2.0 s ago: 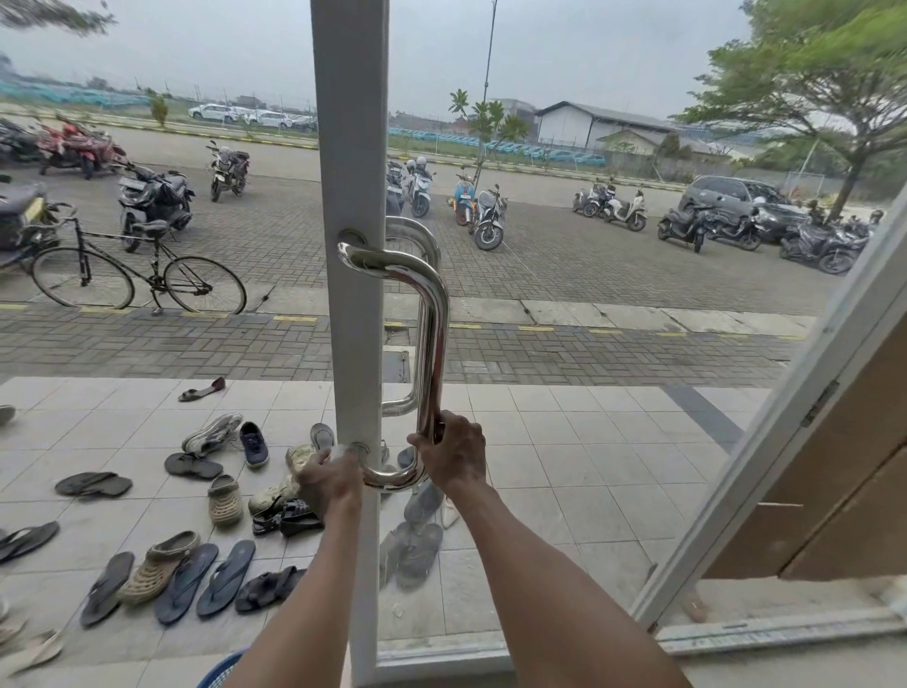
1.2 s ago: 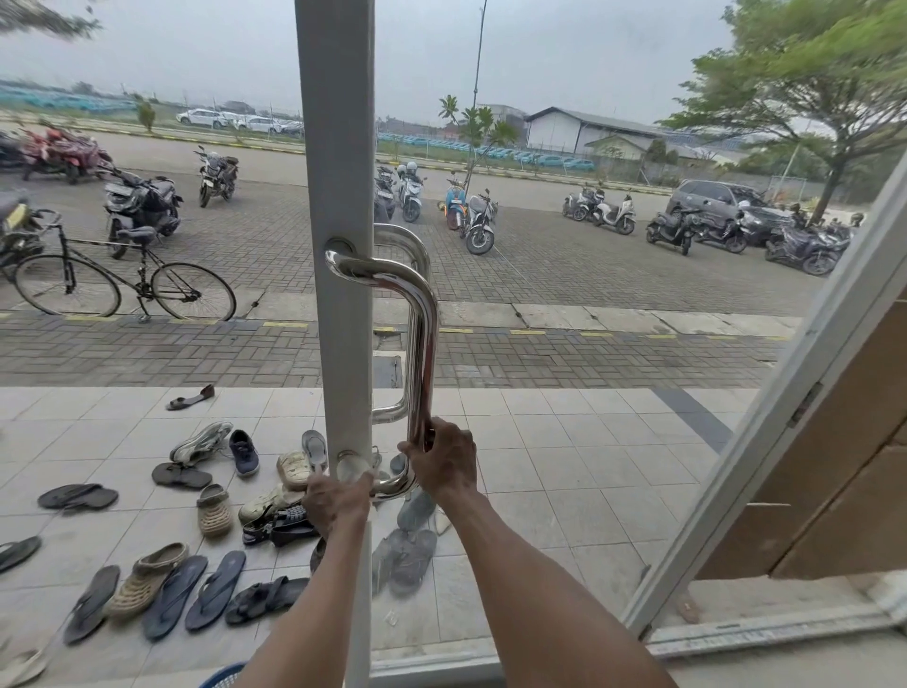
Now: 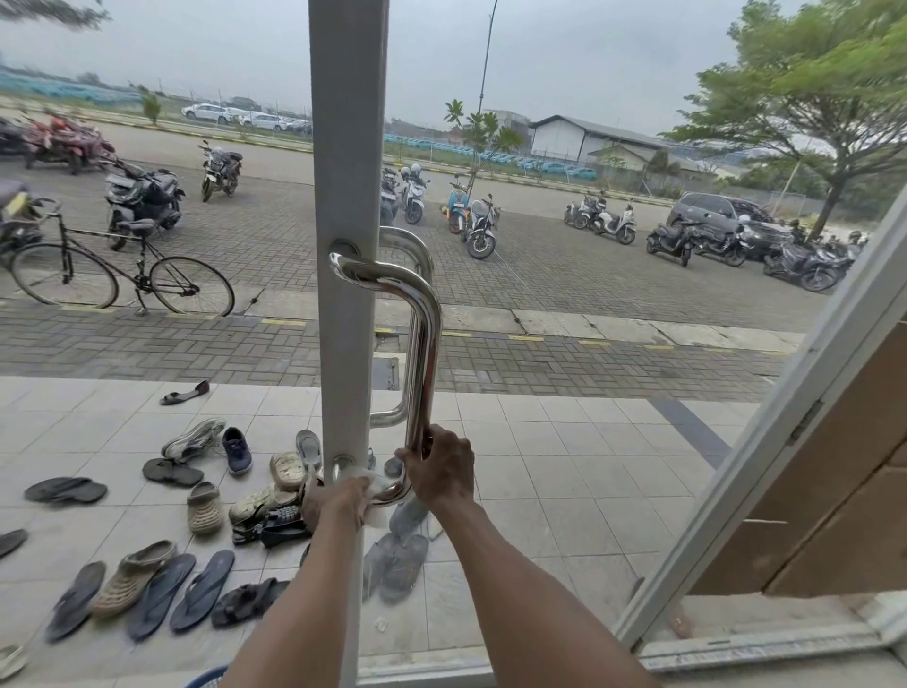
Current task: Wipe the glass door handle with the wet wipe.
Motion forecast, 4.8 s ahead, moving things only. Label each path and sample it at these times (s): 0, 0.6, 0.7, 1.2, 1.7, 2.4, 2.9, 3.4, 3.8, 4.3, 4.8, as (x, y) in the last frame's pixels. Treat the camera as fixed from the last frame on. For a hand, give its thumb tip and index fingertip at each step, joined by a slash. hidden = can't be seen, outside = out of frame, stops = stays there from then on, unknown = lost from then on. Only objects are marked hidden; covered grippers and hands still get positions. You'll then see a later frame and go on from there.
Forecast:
white wet wipe: (363, 484) (360, 482) (354, 478) (369, 495) (350, 519) (380, 475) (404, 440) (435, 356) (415, 281) (355, 295) (360, 272)
left hand: (374, 479)/(351, 502) (378, 481)/(350, 500) (376, 484)/(359, 495) (373, 504)/(368, 491) (343, 482)/(349, 478) (408, 467)/(409, 489) (430, 454)/(426, 434) (437, 364)/(429, 353) (414, 279)/(408, 290) (346, 249)/(332, 264) (353, 248)/(353, 240)
right hand: (395, 447)/(411, 442) (413, 442)/(424, 434) (407, 451)/(424, 436) (413, 445)/(426, 436) (424, 433)/(417, 432) (417, 435)/(410, 438) (424, 453)/(419, 453) (430, 361)/(457, 360) (419, 308)/(433, 282) (359, 242)/(354, 236) (373, 238)/(374, 248)

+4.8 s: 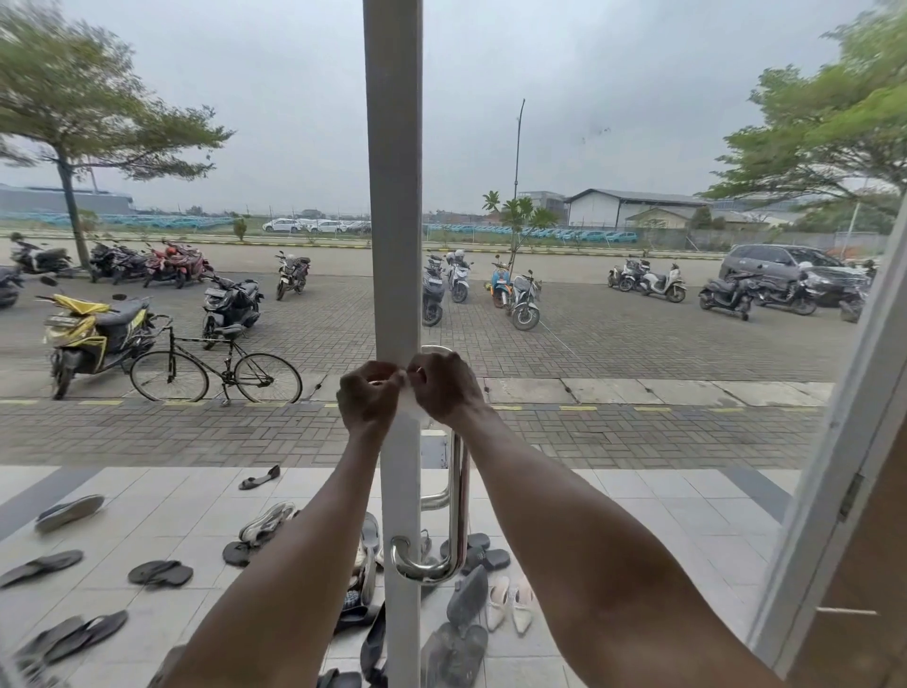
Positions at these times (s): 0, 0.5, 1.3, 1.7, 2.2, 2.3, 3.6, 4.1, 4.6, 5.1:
white wet wipe: (407, 394) (402, 416) (416, 419) (404, 429) (412, 431) (413, 432) (428, 436) (438, 439) (435, 437) (435, 457)
left hand: (402, 376)/(402, 370) (380, 403)/(410, 377) (395, 402)/(414, 378) (401, 400)/(415, 385) (400, 400)/(414, 391) (412, 396)/(416, 390) (417, 408)/(420, 394) (415, 417)/(421, 394) stops
right hand: (415, 371)/(416, 376) (411, 397)/(409, 385) (435, 406)/(431, 383) (412, 394)/(403, 380) (422, 403)/(419, 378) (420, 409)/(418, 380) (439, 410)/(435, 386) (447, 433)/(455, 419) (458, 412)/(454, 408) (450, 431)/(468, 414)

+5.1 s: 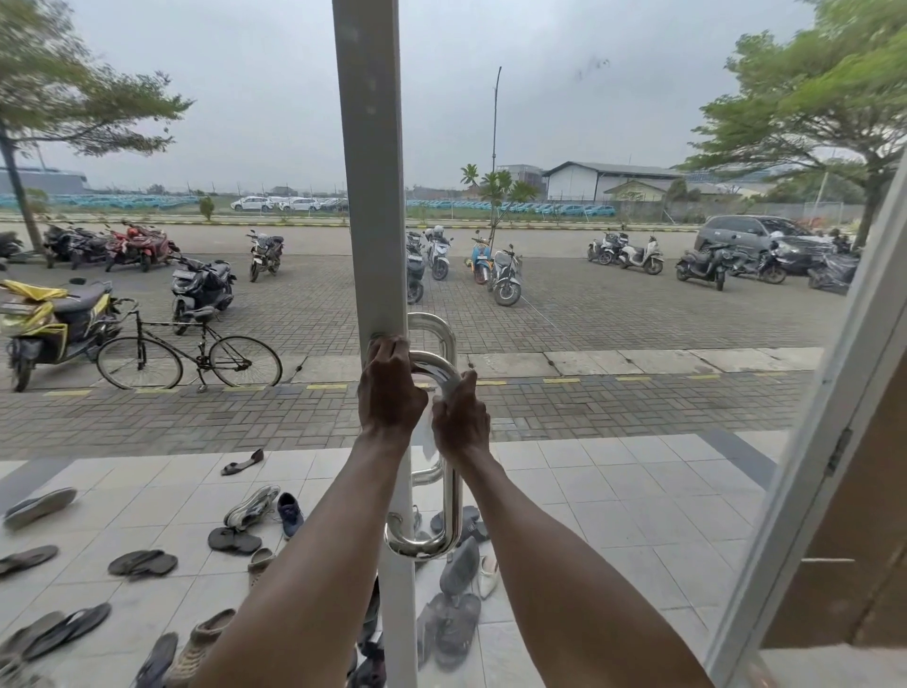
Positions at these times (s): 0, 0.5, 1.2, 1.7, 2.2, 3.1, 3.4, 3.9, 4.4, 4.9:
white wet wipe: (427, 428) (432, 446) (426, 421) (429, 475) (428, 446) (426, 429) (427, 468) hidden hidden hidden
left hand: (405, 389)/(407, 355) (407, 395)/(407, 359) (422, 392)/(408, 360) (405, 391)/(404, 355) (405, 388)/(403, 356) (398, 383)/(407, 353) (398, 386)/(407, 348) (386, 410)/(385, 345) (416, 538)/(431, 475) (415, 592)/(416, 537)
right hand: (442, 400)/(460, 382) (422, 412)/(431, 419) (430, 388)/(437, 397) (421, 447)/(436, 461) (433, 418)/(434, 430) (434, 449)/(441, 463) (436, 469)/(441, 480) (432, 499)/(440, 512) (428, 505)/(433, 526) (431, 517)/(434, 529)

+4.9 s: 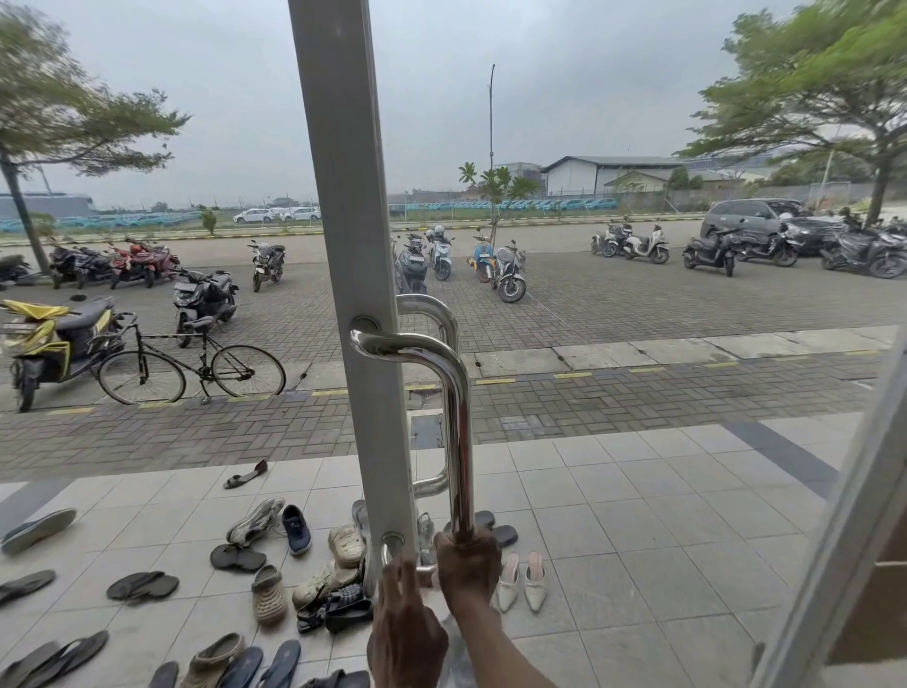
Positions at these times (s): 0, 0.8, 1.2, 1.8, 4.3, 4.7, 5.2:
white wet wipe: hidden hidden (428, 548) hidden (491, 608) (464, 636) (455, 574)
right hand: (438, 536)/(441, 553) (425, 540)/(438, 552) (424, 526)/(442, 541) (433, 448)/(445, 472) (486, 471)/(489, 478) (462, 579)/(458, 568) (459, 550)/(477, 521)

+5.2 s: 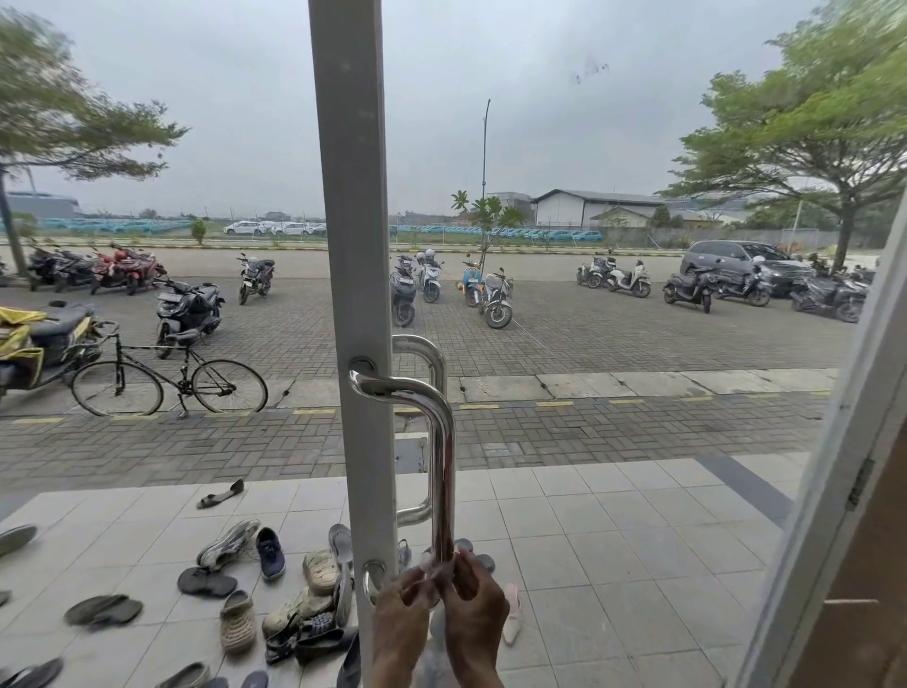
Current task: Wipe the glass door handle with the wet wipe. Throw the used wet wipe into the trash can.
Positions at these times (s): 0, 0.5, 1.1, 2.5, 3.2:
white wet wipe: (434, 603) (438, 488) (396, 438) (178, 562) outside
left hand: (442, 588)/(440, 573) (434, 474)/(445, 474) (396, 403)/(402, 397) (182, 543)/(179, 540) outside
right hand: (438, 580)/(456, 552) (438, 477)/(447, 467) (390, 391)/(388, 380) (182, 541)/(194, 534) outside

